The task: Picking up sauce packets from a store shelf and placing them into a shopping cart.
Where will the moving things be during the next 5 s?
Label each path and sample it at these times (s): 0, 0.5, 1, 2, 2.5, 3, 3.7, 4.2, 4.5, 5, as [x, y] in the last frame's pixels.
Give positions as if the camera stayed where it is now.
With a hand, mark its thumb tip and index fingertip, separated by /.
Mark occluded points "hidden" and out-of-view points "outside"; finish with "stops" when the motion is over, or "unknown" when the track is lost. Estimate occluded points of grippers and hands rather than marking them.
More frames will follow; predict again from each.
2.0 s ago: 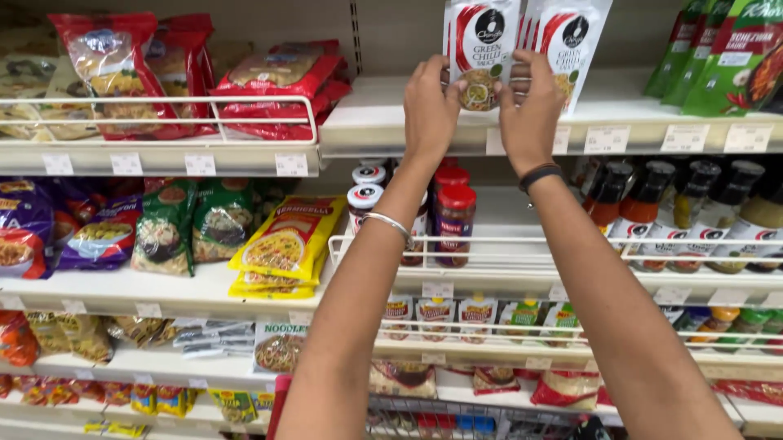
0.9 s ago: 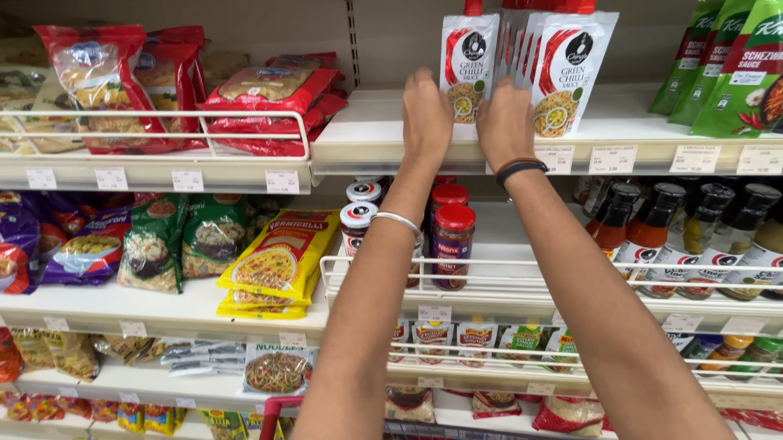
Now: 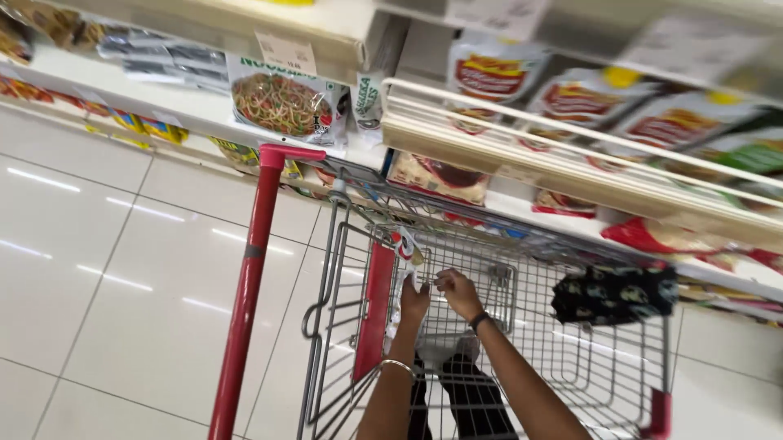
white green chilli sauce pouch: [409, 251] [416, 239] [440, 269] [516, 272] [506, 271] [493, 264] [472, 267] [454, 248] stops
black patterned cloth: [614, 295] [614, 295] [614, 295] [611, 288] [558, 311] [526, 289] [508, 281] [503, 312] [506, 320] [515, 306]
left hand: [425, 282]/[411, 270] [423, 253]/[420, 251] [436, 277]/[439, 271] [507, 280]/[515, 271] [494, 273]/[506, 267] [475, 263]/[475, 237] [448, 256]/[485, 251] [448, 247]/[461, 230] [455, 256]/[475, 236] [465, 264]/[483, 241]
right hand: [441, 281]/[438, 274] [433, 251]/[431, 236] [453, 285]/[456, 276] [579, 290]/[585, 272] [532, 274]/[527, 257] [524, 288]/[525, 272] [486, 305]/[469, 288] [501, 312]/[498, 293] [500, 312]/[496, 292] [532, 302]/[522, 282]

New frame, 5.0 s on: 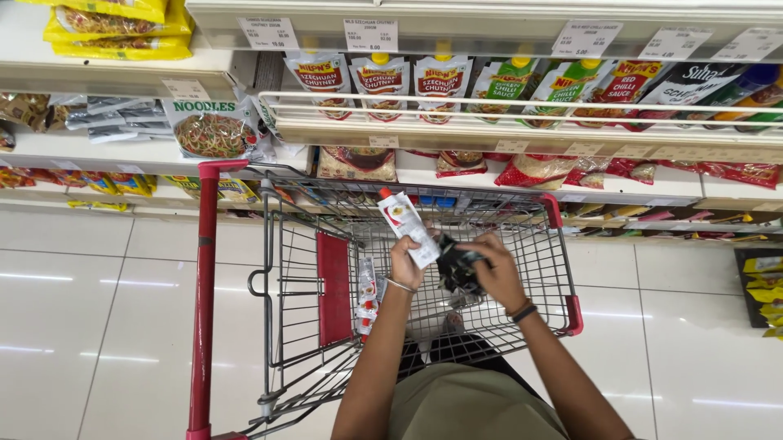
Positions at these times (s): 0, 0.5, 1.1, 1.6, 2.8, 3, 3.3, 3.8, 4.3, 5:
white green chilli sauce pouch: [407, 229] [443, 251] [423, 258] [506, 228] [503, 227] [499, 203] [510, 59] hidden outside outside
black patterned cloth: [459, 265] [462, 245] [474, 272] [559, 234] [531, 250] stops
left hand: [415, 243]/[429, 222] [437, 271]/[443, 237] [429, 269]/[436, 247] [516, 240]/[512, 210] [500, 266]/[494, 240] [498, 250]/[488, 216] [498, 149]/[481, 90] outside outside outside
right hand: [477, 261]/[462, 245] [465, 249]/[453, 228] [488, 245]/[497, 234] [577, 218]/[593, 207] [522, 234]/[515, 221] [513, 237]/[514, 203] [518, 135]/[534, 73] unknown

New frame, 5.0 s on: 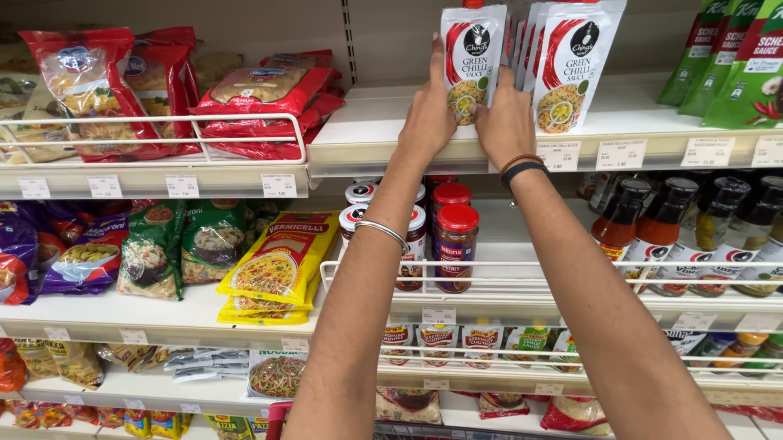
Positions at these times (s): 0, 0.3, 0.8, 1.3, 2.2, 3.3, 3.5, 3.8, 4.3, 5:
left hand: [459, 110]/[433, 33] [459, 96]/[431, 29] [435, 311]/[426, 288] outside outside outside outside outside outside outside
right hand: [475, 108]/[501, 69] [488, 99]/[512, 64] [474, 298]/[479, 282] outside outside outside outside outside/[489, 438] outside/[485, 426] outside/[482, 418]

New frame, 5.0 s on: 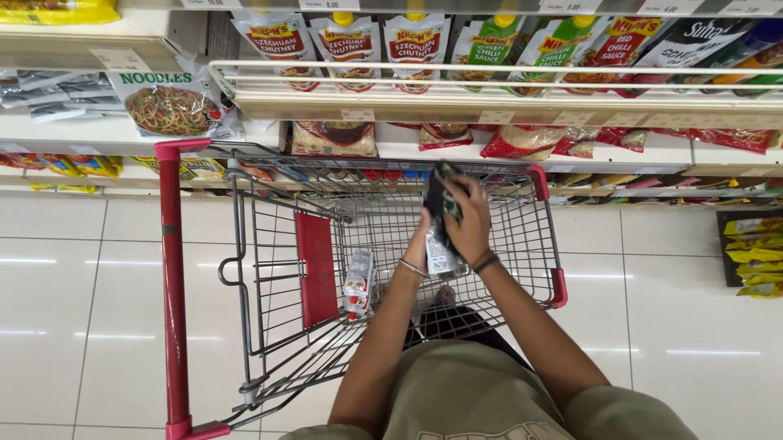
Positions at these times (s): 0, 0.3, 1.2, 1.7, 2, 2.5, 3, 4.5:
white green chilli sauce pouch: [439, 242] [414, 215] [419, 221] [402, 213] [403, 193] [395, 198] [417, 182] [464, 218]
black patterned cloth: [445, 203] [429, 232] [452, 223] [457, 234] [441, 242] [450, 240] [459, 255] [548, 212]
left hand: [414, 205]/[452, 202] [390, 204]/[435, 197] [428, 239]/[430, 216] [391, 204]/[398, 200] [429, 199]/[425, 184] [428, 205]/[420, 186] [439, 196]/[438, 184] [467, 240]/[463, 216]
right hand: [452, 212]/[442, 178] [441, 256]/[422, 230] [449, 209]/[448, 188] [470, 210]/[471, 200] [450, 217]/[447, 217] [465, 213]/[452, 216] [474, 227]/[465, 219] [472, 212]/[463, 206]

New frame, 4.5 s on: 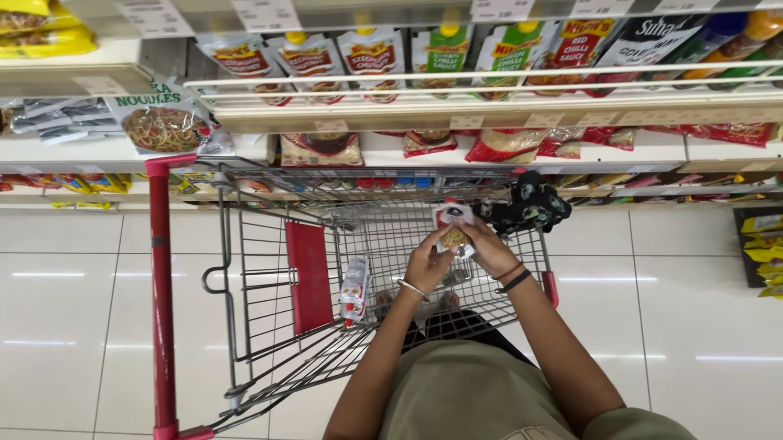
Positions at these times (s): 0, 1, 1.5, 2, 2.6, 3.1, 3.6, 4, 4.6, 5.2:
white green chilli sauce pouch: [454, 229] [429, 220] [427, 220] [438, 232] [434, 201] outside hidden outside outside outside
left hand: [456, 251]/[452, 227] [424, 246]/[424, 228] [444, 254]/[414, 216] [435, 242]/[427, 224] [430, 220]/[427, 207] outside unknown
right hand: [462, 223]/[454, 217] [448, 244]/[449, 231] [460, 249]/[456, 239] [451, 218]/[447, 208] [455, 218]/[454, 190] outside unknown

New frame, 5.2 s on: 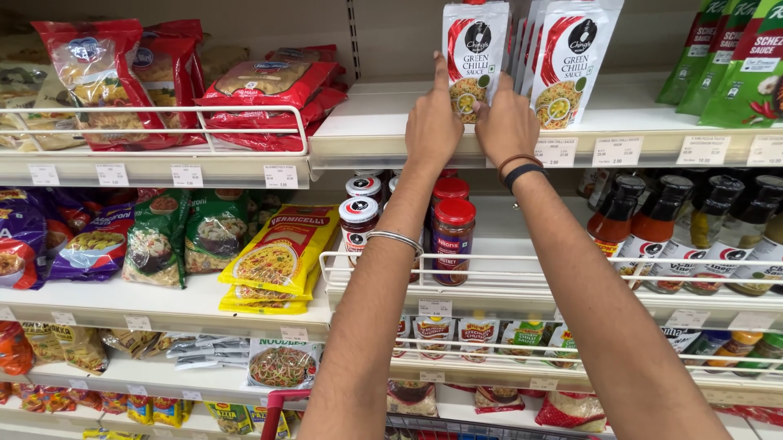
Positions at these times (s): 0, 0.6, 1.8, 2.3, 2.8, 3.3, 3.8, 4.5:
black patterned cloth: outside outside outside outside [596, 435] outside outside outside
left hand: [450, 113]/[433, 49] [456, 101]/[435, 50] outside outside outside outside outside outside
right hand: [478, 104]/[499, 79] [487, 101]/[500, 85] outside outside outside/[567, 430] outside/[551, 428] [503, 420]/[504, 432] outside/[486, 431]

